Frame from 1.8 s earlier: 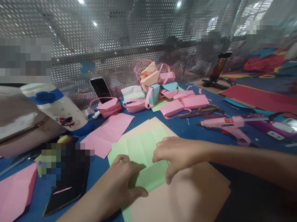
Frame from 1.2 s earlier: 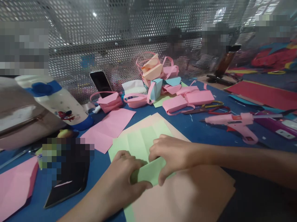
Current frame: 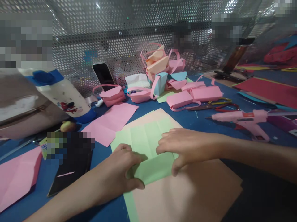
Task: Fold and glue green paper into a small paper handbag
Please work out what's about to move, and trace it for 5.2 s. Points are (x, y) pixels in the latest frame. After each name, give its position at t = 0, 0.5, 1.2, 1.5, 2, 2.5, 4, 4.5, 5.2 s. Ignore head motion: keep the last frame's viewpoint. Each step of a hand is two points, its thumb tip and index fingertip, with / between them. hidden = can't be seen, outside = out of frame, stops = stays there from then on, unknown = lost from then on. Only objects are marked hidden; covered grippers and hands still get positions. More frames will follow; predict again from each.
light green creased paper sheet: (148, 147) (144, 133) (147, 131) (158, 125) (160, 126) (160, 125) (166, 121) (155, 120) (144, 134)
left hand: (141, 181)/(146, 170) (144, 158)/(143, 162) (136, 155)/(139, 166) (140, 144)/(136, 112) (146, 151)/(137, 121) (144, 152)/(136, 119) (142, 146)/(145, 129) (145, 148)/(140, 132) (143, 158)/(141, 165)
right hand: (171, 172)/(161, 159) (165, 153)/(166, 156) (172, 152)/(173, 161) (170, 156)/(169, 159) (164, 158)/(166, 160) (161, 156)/(159, 158) (155, 144)/(146, 150) (149, 166)/(142, 154) (154, 153)/(153, 158)

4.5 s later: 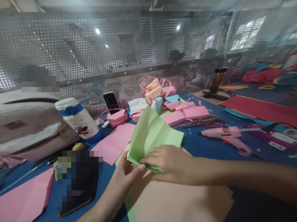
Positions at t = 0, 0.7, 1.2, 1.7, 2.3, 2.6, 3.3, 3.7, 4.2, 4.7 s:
light green creased paper sheet: (153, 138) (145, 150) (145, 155) (143, 152) (143, 153) (140, 153) (143, 153) (144, 150) (141, 141) (143, 143)
left hand: (146, 161)/(142, 149) (145, 171)/(143, 177) (137, 170)/(136, 178) (135, 168)/(135, 176) (136, 182)/(137, 184) (136, 185)/(136, 188) (143, 173)/(142, 185) (141, 168)/(136, 180) (134, 161)/(133, 168) (133, 164)/(132, 171)
right hand: (149, 178)/(144, 168) (153, 167)/(153, 172) (155, 167)/(158, 168) (158, 159)/(160, 167) (164, 176)/(165, 173) (162, 173)/(166, 175) (151, 175)/(160, 180) (154, 166)/(159, 172) (158, 153)/(160, 156) (161, 153)/(164, 157)

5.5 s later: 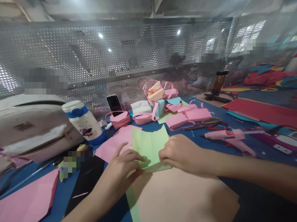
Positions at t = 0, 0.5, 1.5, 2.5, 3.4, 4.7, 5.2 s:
light green creased paper sheet: (150, 147) (146, 144) (146, 137) (163, 149) (158, 147) (158, 151) (151, 151)
left hand: (142, 166)/(142, 175) (144, 167)/(142, 177) (139, 155)/(126, 133) (148, 148)/(149, 141) (146, 159)/(145, 157) (150, 166)/(157, 170) (144, 167)/(148, 176)
right hand: (164, 159)/(168, 164) (167, 162)/(167, 168) (166, 156)/(165, 160) (226, 188)/(204, 158) (170, 151)/(170, 132) (171, 151)/(171, 134) (151, 206)/(155, 186)

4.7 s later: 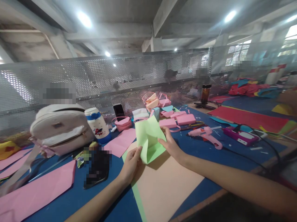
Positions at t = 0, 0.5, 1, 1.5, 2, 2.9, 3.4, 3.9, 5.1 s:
light green creased paper sheet: (149, 139) (145, 137) (144, 136) (144, 136) (146, 136) (148, 133) (147, 136) (145, 135) (144, 135)
left hand: (143, 146)/(149, 152) (140, 145)/(143, 154) (143, 146)/(150, 144) (146, 147)/(152, 151) (147, 148)/(147, 161) (153, 154)/(157, 146) (147, 148)/(156, 149) (151, 151)/(154, 141) (151, 149)/(139, 133)
right hand: (158, 139)/(159, 129) (143, 167)/(147, 159) (152, 150)/(153, 158) (150, 148)/(152, 157) (148, 152)/(158, 156) (150, 149)/(156, 156) (148, 152)/(159, 156) (149, 148)/(148, 152) (151, 147)/(148, 146)

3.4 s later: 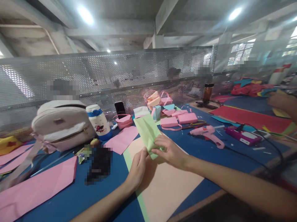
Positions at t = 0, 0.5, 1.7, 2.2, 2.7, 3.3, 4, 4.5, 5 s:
light green creased paper sheet: (149, 134) (147, 132) (146, 132) (152, 132) (156, 134) (158, 134) (156, 136) (158, 137) (158, 141)
left hand: (149, 145)/(158, 146) (153, 149)/(156, 139) (153, 147)/(141, 130) (155, 148)/(158, 140) (152, 147)/(158, 142) (153, 146)/(159, 147) (151, 146)/(145, 158) (154, 149)/(153, 159) (150, 144)/(146, 158)
right hand: (150, 150)/(161, 154) (151, 145)/(150, 149) (153, 144)/(150, 144) (150, 148)/(148, 146) (149, 148)/(148, 149) (151, 146)/(148, 146) (151, 145)/(156, 153) (152, 144)/(153, 146) (152, 134)/(151, 114)

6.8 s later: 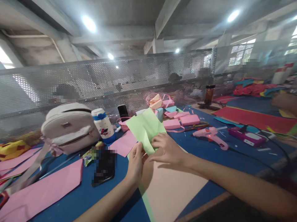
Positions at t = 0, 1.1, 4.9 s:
light green creased paper sheet: (147, 130) (152, 133) (157, 136)
left hand: (144, 142)/(147, 145) (152, 150)/(153, 136) (155, 148)/(155, 140)
right hand: (147, 163)/(151, 152) (152, 154)/(153, 146) unknown

